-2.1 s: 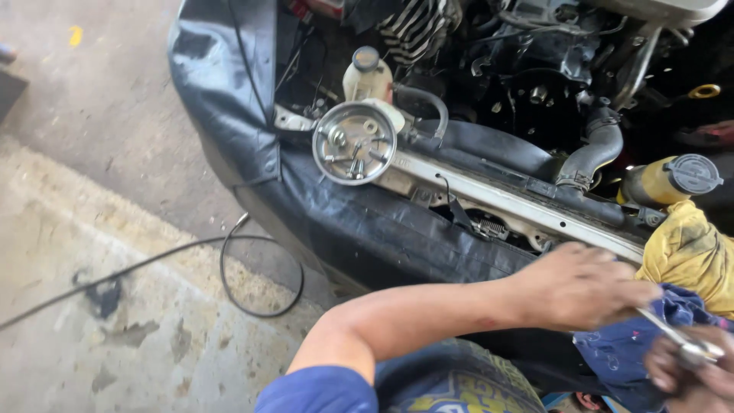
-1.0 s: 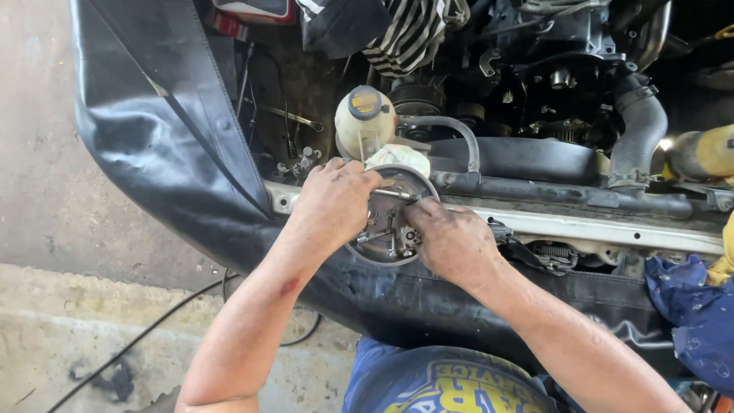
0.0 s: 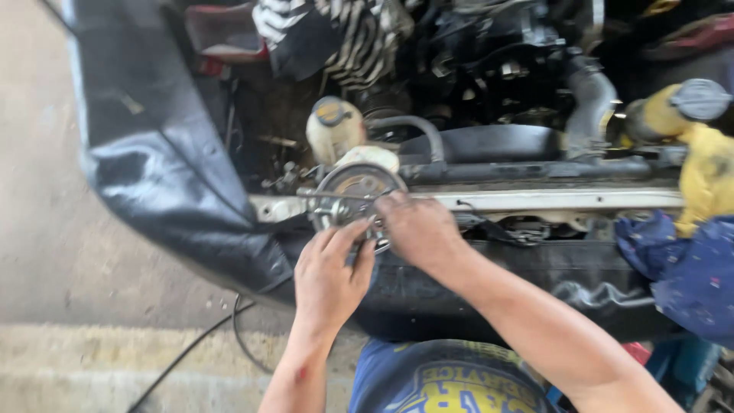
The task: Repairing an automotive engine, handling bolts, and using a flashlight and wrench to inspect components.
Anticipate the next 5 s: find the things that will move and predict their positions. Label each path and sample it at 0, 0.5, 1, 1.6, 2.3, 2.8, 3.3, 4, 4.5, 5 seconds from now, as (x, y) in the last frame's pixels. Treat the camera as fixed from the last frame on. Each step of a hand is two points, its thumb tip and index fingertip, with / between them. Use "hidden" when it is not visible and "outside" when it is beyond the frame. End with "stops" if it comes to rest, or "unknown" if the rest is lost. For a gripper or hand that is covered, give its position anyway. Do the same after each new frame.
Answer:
ratchet wrench with blue-black grip: (457, 204) (409, 223) (475, 257) (489, 311) (488, 343) (481, 343) (569, 165) (513, 84) (507, 89) (508, 100)
small chrome socket: hidden hidden hidden hidden (449, 331) (478, 229) (501, 147) (478, 101) (475, 102) (473, 108)
left hand: (369, 242)/(364, 224) (375, 257)/(375, 231) (412, 275)/(421, 263) (348, 244)/(335, 233) (476, 367)/(464, 250) (509, 360)/(504, 295) (543, 170)/(534, 116) (485, 105)/(475, 107) (475, 106)/(468, 111) (473, 112)/(467, 114)
right hand: (393, 222)/(385, 203) (396, 238)/(393, 219) (462, 268)/(462, 230) (476, 288)/(461, 258) (468, 351)/(485, 324) (489, 351)/(471, 314) (612, 169)/(600, 166) (508, 71)/(513, 70) (517, 70)/(518, 72) (519, 86)/(524, 90)

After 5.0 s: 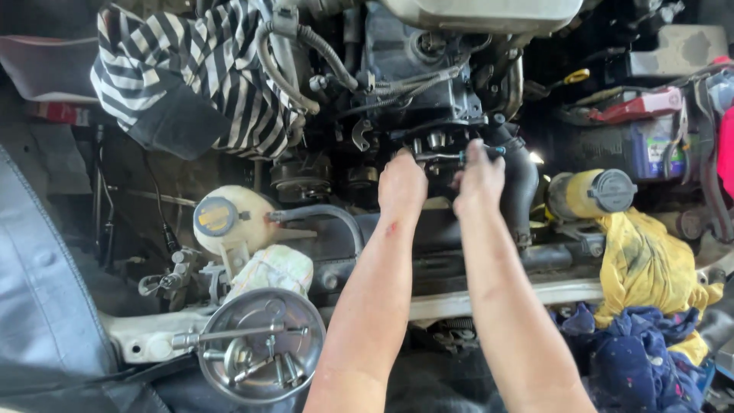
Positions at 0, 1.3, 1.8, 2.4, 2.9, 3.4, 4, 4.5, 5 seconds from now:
ratchet wrench with blue-black grip: (456, 156) (465, 140) (454, 132) (469, 151) (436, 153) (433, 145) (455, 150) (409, 157) (452, 145)
left hand: (415, 168)/(409, 166) (431, 155)/(419, 158) (426, 155)/(419, 151) (429, 153)/(417, 156) (439, 157)/(427, 159) (413, 150)/(424, 153) (406, 145)/(414, 154) (402, 145)/(408, 157) (407, 142)/(413, 149)
right hand: (470, 142)/(476, 145) (474, 130)/(476, 137) (454, 133)/(465, 134) (480, 129)/(481, 134) (454, 138)/(461, 141) (435, 143)/(447, 141) (460, 141)/(454, 145) (430, 143)/(434, 145) (444, 144)/(441, 144)

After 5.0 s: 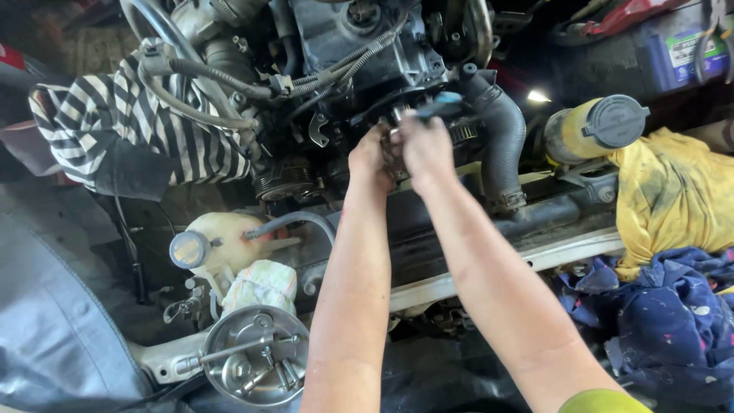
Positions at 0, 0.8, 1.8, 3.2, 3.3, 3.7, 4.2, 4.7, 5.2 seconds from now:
ratchet wrench with blue-black grip: (422, 116) (429, 118) (399, 116) (424, 115) (427, 117) (422, 129) (424, 129) (418, 133) (411, 132)
left hand: (378, 124)/(389, 129) (381, 122)/(390, 129) (375, 127)/(381, 126) (375, 119)/(388, 124) (378, 123)/(399, 131) (382, 130)/(403, 133) (374, 134)/(392, 142) (380, 135)/(396, 144) (380, 131)/(402, 135)
right hand: (405, 119)/(405, 119) (410, 112)/(404, 120) (388, 120)/(392, 123) (413, 108)/(407, 119) (416, 109)/(410, 120) (417, 129)/(441, 104) (432, 138)/(449, 109) (417, 115)/(430, 117) (362, 142)/(377, 130)

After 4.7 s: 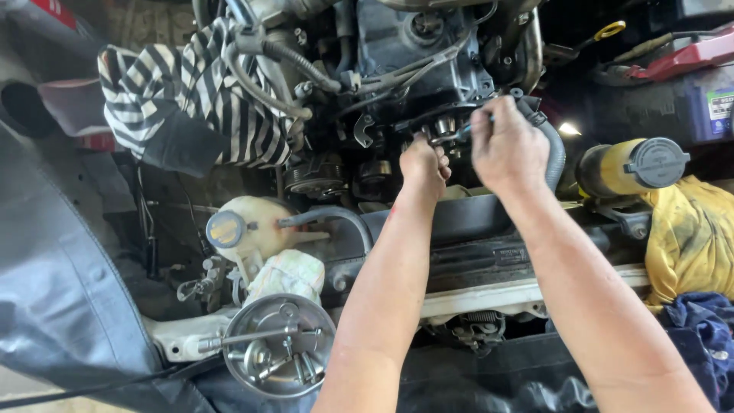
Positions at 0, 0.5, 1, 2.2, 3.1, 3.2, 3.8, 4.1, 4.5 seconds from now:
ratchet wrench with blue-black grip: (463, 132) (456, 130) (449, 127) (453, 133) (430, 130) (428, 130) (462, 133) (509, 145) (499, 130)
left hand: (417, 130)/(433, 141) (416, 126)/(436, 134) (409, 125)/(428, 134) (406, 128)/(428, 141) (423, 117)/(429, 119) (414, 119)/(427, 127) (438, 131)/(451, 143) (456, 131)/(470, 143) (463, 155)/(453, 144)
right hand: (475, 112)/(484, 116) (417, 130)/(432, 121) (447, 109)/(469, 112) (449, 109)/(473, 112) (410, 138)/(409, 119) (418, 124)/(435, 116) (446, 116)/(478, 93) (471, 144)/(470, 138) (470, 142)/(470, 137)

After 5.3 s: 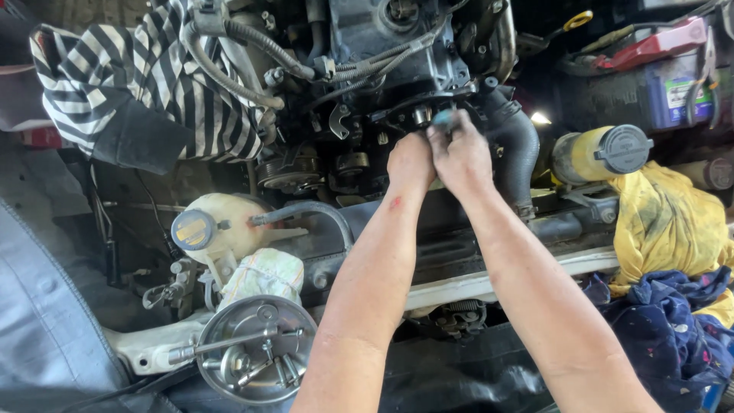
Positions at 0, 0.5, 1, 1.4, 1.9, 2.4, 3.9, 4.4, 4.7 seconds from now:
ratchet wrench with blue-black grip: (443, 123) (475, 110) (489, 116) (465, 117) (465, 115) (485, 110) (493, 114) (455, 116) (434, 123)
right hand: (444, 119)/(454, 121) (451, 114)/(458, 116) (459, 116)/(462, 125) (451, 115)/(460, 120) (455, 114)/(461, 116) (455, 111)/(460, 120) (477, 102)/(471, 115) (458, 110)/(465, 115) (454, 108)/(468, 112)

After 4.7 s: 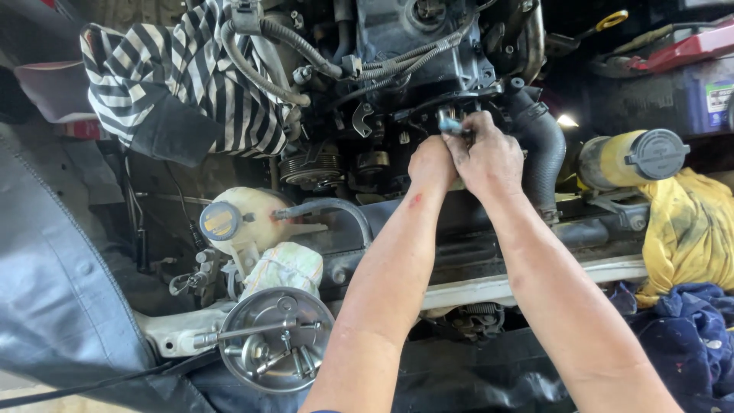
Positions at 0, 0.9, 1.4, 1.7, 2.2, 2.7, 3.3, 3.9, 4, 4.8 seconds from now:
ratchet wrench with blue-black grip: (452, 127) hidden hidden (505, 118) (485, 126) (496, 121) (510, 113) (514, 120) (515, 121) (517, 126)
left hand: (462, 138)/(447, 151) (456, 132)/(435, 135) (462, 142)/(449, 150) (470, 136)/(448, 155) (462, 141)/(452, 153) (473, 140)/(455, 139) (475, 133)/(452, 155) (475, 136)/(453, 155) (469, 141)/(452, 155) (475, 138)/(472, 151)
right hand: (472, 112)/(487, 117) (434, 112)/(440, 105) (431, 121)/(439, 119) (522, 90)/(525, 94) (491, 105)/(490, 109) (466, 104)/(474, 110) (540, 83)/(539, 98) (542, 86)/(542, 99) (472, 104)/(477, 108) (555, 92)/(564, 111)

